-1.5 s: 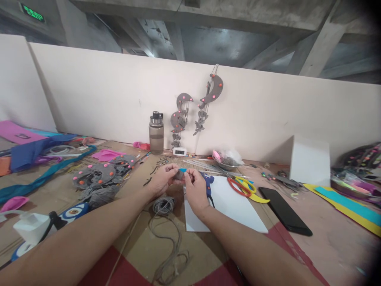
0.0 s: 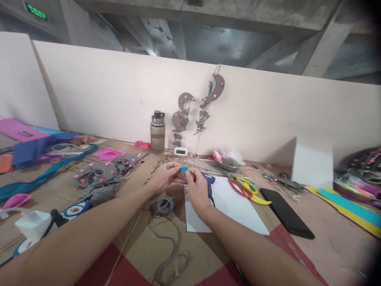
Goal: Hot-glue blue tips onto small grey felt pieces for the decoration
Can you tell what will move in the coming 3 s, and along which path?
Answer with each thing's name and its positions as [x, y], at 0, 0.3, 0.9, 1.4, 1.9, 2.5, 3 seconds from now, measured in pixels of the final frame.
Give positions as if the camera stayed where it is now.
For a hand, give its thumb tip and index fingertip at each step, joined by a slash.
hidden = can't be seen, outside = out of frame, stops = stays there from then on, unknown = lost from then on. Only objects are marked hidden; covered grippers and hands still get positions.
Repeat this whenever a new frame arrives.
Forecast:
right hand: [187, 172]/[185, 175] [186, 172]/[184, 173] [185, 172]/[183, 175] [190, 169]/[188, 171] [189, 170]/[185, 169] [188, 171]/[189, 167] [191, 170]/[190, 167]

